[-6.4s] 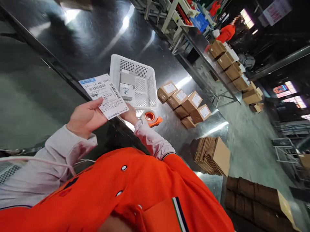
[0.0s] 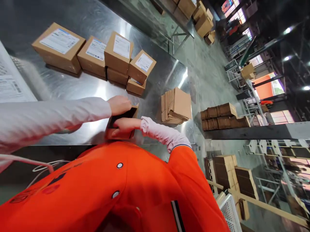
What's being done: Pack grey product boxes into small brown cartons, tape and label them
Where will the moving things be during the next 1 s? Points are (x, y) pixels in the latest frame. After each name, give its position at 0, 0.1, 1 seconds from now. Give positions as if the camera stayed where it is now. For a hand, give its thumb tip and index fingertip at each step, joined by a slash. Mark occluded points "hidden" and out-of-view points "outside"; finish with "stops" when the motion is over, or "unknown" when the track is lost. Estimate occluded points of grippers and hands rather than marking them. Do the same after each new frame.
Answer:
small brown carton: (122, 122) (121, 122) (119, 115)
left hand: (126, 108)/(123, 109) (123, 113)/(119, 113) (96, 114)/(97, 111)
right hand: (103, 122)/(116, 124) (107, 132)/(116, 127) (101, 142)/(95, 128)

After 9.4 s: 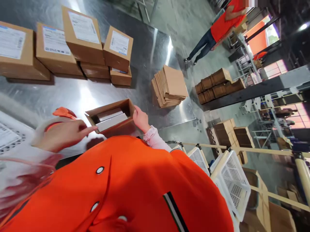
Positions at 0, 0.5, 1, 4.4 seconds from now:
orange tape dispenser: (57, 122) (57, 122) (57, 122) (80, 145)
left hand: (100, 127)/(87, 133) (119, 126)/(108, 129) (119, 122)/(105, 104) (88, 151)/(88, 139)
right hand: (135, 111)/(133, 106) (122, 120)/(127, 117) (118, 111)/(122, 107) (127, 118)/(112, 106)

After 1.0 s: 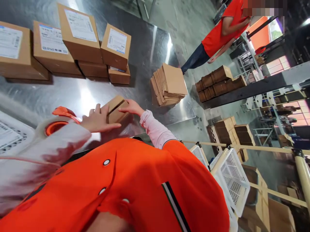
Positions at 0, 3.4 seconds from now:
orange tape dispenser: (58, 126) (80, 143)
left hand: (118, 121)/(104, 103) (87, 149)/(88, 138)
right hand: (117, 109)/(120, 106) (126, 116)/(111, 104)

